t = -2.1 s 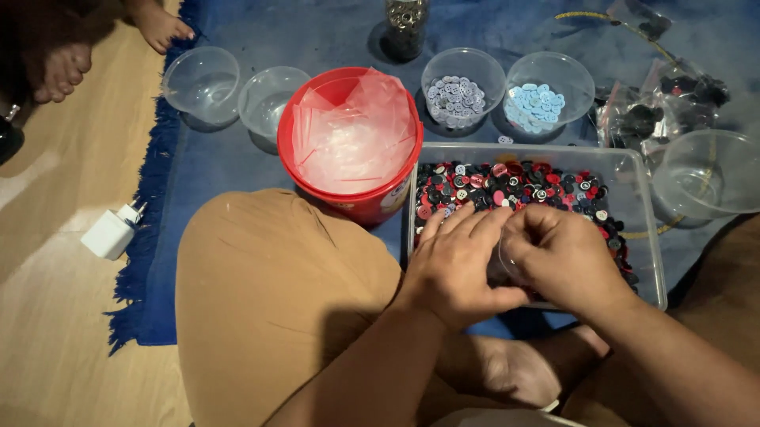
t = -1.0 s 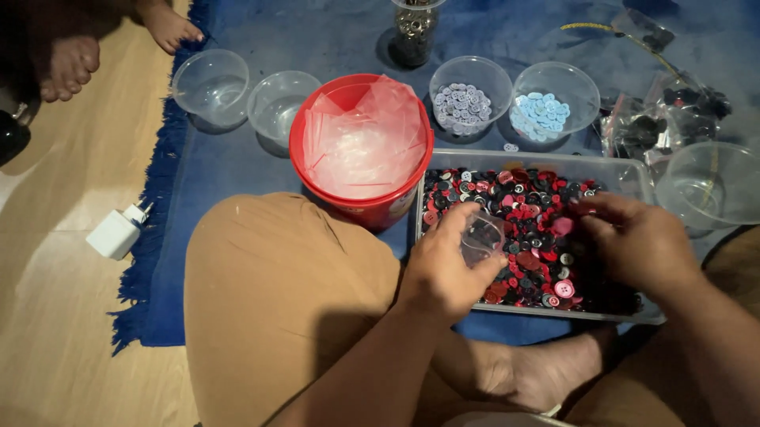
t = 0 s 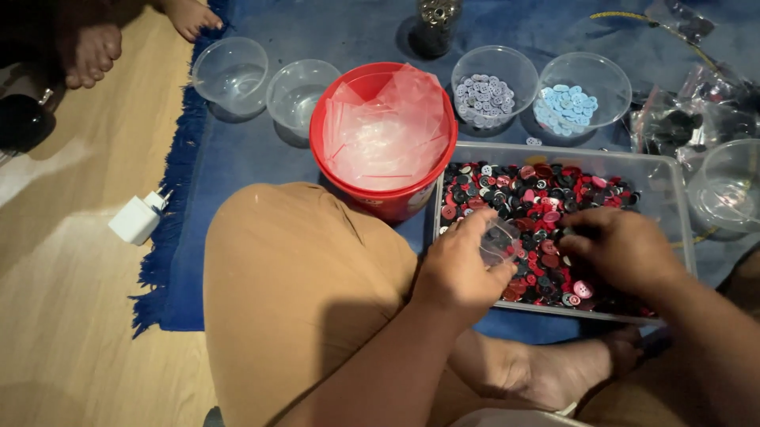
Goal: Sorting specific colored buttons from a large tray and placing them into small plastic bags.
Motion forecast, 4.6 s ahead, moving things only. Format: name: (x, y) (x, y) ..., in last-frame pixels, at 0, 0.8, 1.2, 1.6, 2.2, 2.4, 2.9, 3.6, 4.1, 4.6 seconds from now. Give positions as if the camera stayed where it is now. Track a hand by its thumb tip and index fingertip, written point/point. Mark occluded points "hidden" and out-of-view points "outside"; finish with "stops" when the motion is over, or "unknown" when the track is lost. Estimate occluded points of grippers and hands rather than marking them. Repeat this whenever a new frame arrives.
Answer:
small clear plastic cup: (499, 242) (500, 246) (501, 247) (502, 248) (504, 262) (506, 261) (503, 244) (499, 244) (502, 248) (498, 239)
left hand: (505, 268)/(492, 214) (504, 271)/(493, 218) (505, 270)/(493, 218) (505, 275)/(496, 220) (511, 278)/(503, 224) (511, 276)/(505, 241) (507, 269)/(496, 218) (502, 269)/(491, 220) (502, 272)/(492, 223) (505, 257)/(492, 212)
right hand: (572, 245)/(572, 226) (608, 216)/(601, 221) (555, 244)/(558, 235) (570, 240)/(579, 245) (524, 268)/(504, 245) (525, 256)/(501, 244) (562, 212)/(553, 201) (578, 202)/(572, 200) (555, 238)/(563, 235) (549, 208)/(541, 209)

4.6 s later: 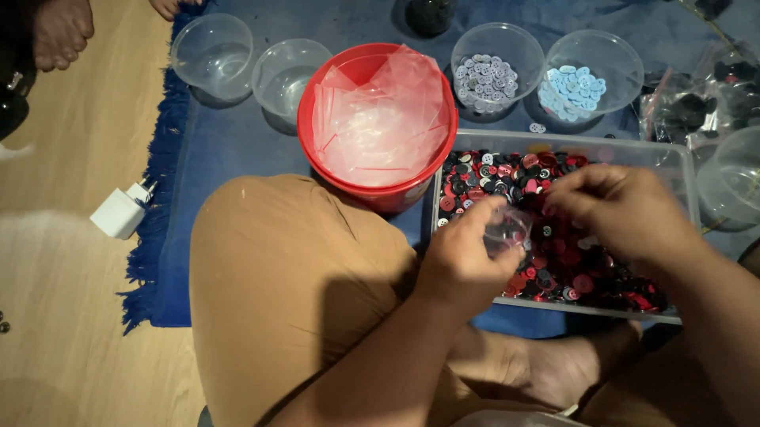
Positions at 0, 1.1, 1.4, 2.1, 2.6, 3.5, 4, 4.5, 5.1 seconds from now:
small clear plastic cup: (507, 232) (502, 217) (503, 220) (502, 221) (500, 223) (504, 234) (500, 222) (503, 227) (502, 230)
left hand: (514, 252)/(501, 204) (508, 244)/(498, 185) (508, 246)/(498, 187) (508, 246)/(500, 190) (506, 251)/(496, 193) (500, 254)/(500, 199) (500, 243)/(494, 193) (504, 250)/(496, 196) (500, 254)/(494, 201)
right hand: (561, 199)/(552, 199) (590, 191)/(587, 193) (591, 185)/(585, 191) (542, 184)/(537, 159) (593, 199)/(583, 206) (547, 238)/(513, 226) (566, 176)/(562, 164) (571, 212)/(573, 213) (532, 201)/(526, 191)

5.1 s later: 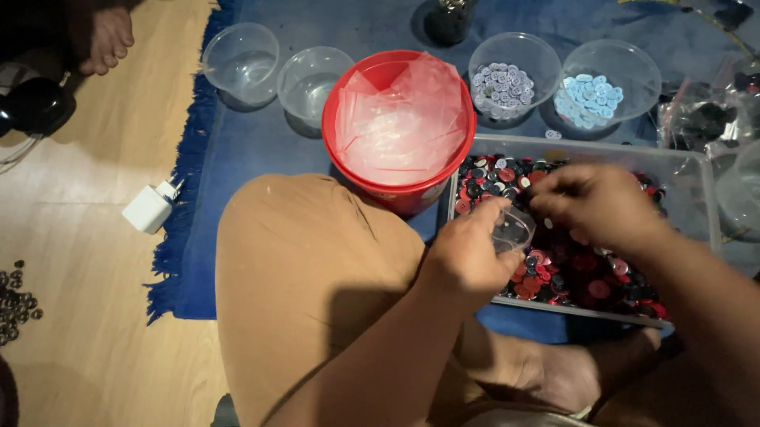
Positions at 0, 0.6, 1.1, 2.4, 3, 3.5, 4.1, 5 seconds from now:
small clear plastic cup: (512, 232) (507, 233) (511, 228) (502, 219) (508, 228) (513, 244) stops
left hand: (510, 256)/(504, 203) (506, 255)/(500, 204) (509, 253)/(501, 205) (504, 242)/(496, 194) (509, 246)/(502, 203) (509, 269)/(507, 218) stops
right hand: (542, 205)/(537, 194) (552, 214)/(542, 206) (521, 207)/(515, 195) (567, 237)/(544, 214) (558, 264)/(554, 247) (552, 235)/(538, 226) (515, 231)/(511, 226) (624, 284)/(619, 267)

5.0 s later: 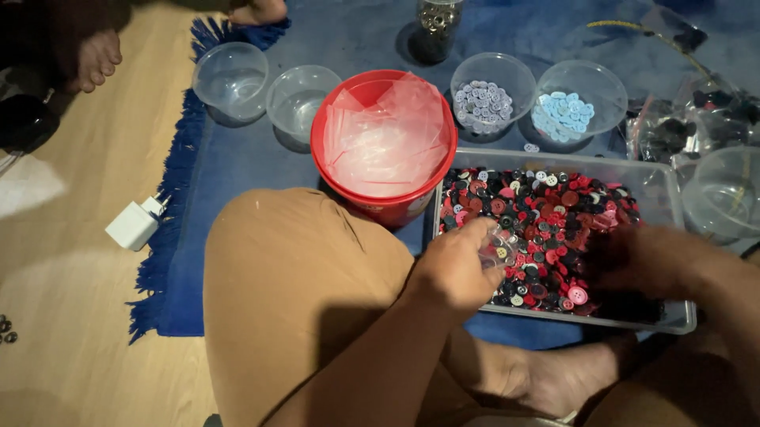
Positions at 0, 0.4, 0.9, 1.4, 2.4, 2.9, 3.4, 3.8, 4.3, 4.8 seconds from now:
right hand: (604, 286)/(599, 270) (594, 221)/(585, 215) (556, 273)/(552, 261) (551, 239)/(541, 238) (548, 227)/(539, 220) (539, 230)/(535, 216) (547, 230)/(540, 232) (516, 241)/(504, 223) (547, 226)/(535, 230) (580, 244)/(566, 236)

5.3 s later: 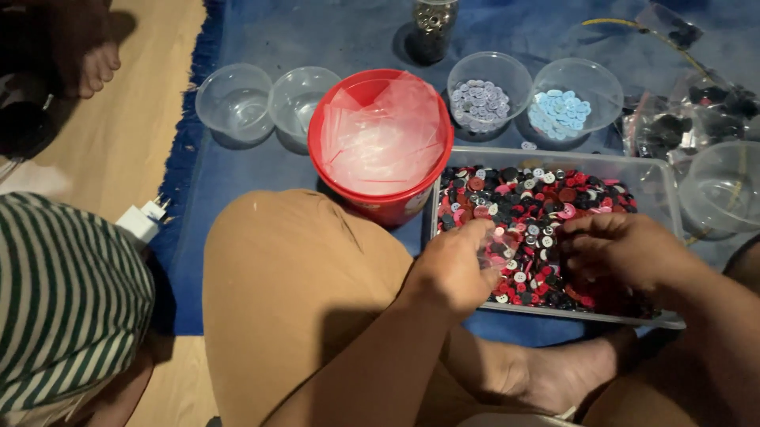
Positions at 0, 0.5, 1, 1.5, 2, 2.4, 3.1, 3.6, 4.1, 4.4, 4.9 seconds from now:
right hand: (578, 244)/(565, 234) (592, 248)/(601, 252) (560, 246)/(563, 261) (502, 272)/(489, 252) (549, 278)/(541, 213) (579, 300)/(552, 312) (604, 239)/(590, 232) (533, 261)/(522, 232) (551, 229)/(544, 226) (553, 208)/(548, 202) (551, 230)/(541, 229)

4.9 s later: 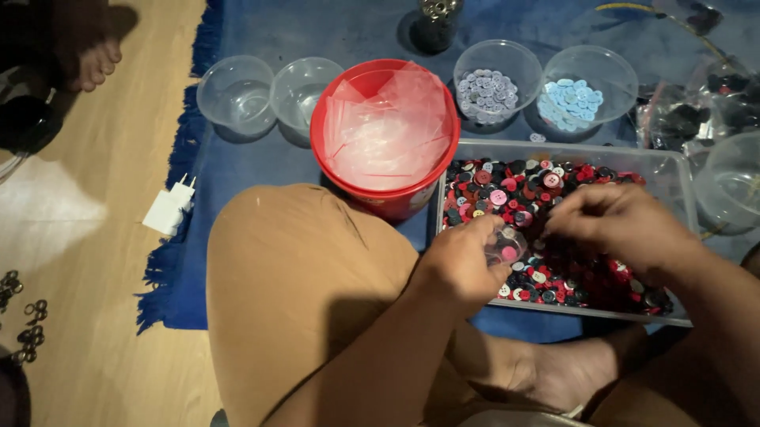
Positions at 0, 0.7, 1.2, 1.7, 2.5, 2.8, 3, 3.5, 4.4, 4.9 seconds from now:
small clear plastic cup: (505, 247) (495, 230) (481, 222) (485, 222) (486, 222) (485, 222) (486, 223) (487, 227) (499, 239) (502, 247)
left hand: (501, 269)/(497, 223) (508, 248)/(496, 208) (487, 242)/(475, 198) (489, 243)/(479, 200) (490, 244)/(479, 200) (490, 242)/(477, 200) (489, 245)/(478, 200) (489, 245)/(481, 205) (496, 260)/(492, 216) (499, 263)/(495, 223)
right hand: (562, 226)/(553, 225) (517, 283)/(503, 269) (571, 249)/(557, 226) (546, 268)/(510, 238) (627, 234)/(621, 224) (572, 254)/(553, 231) (616, 206)/(604, 196) (540, 281)/(502, 220) (552, 243)/(555, 244) (570, 228)/(583, 220)

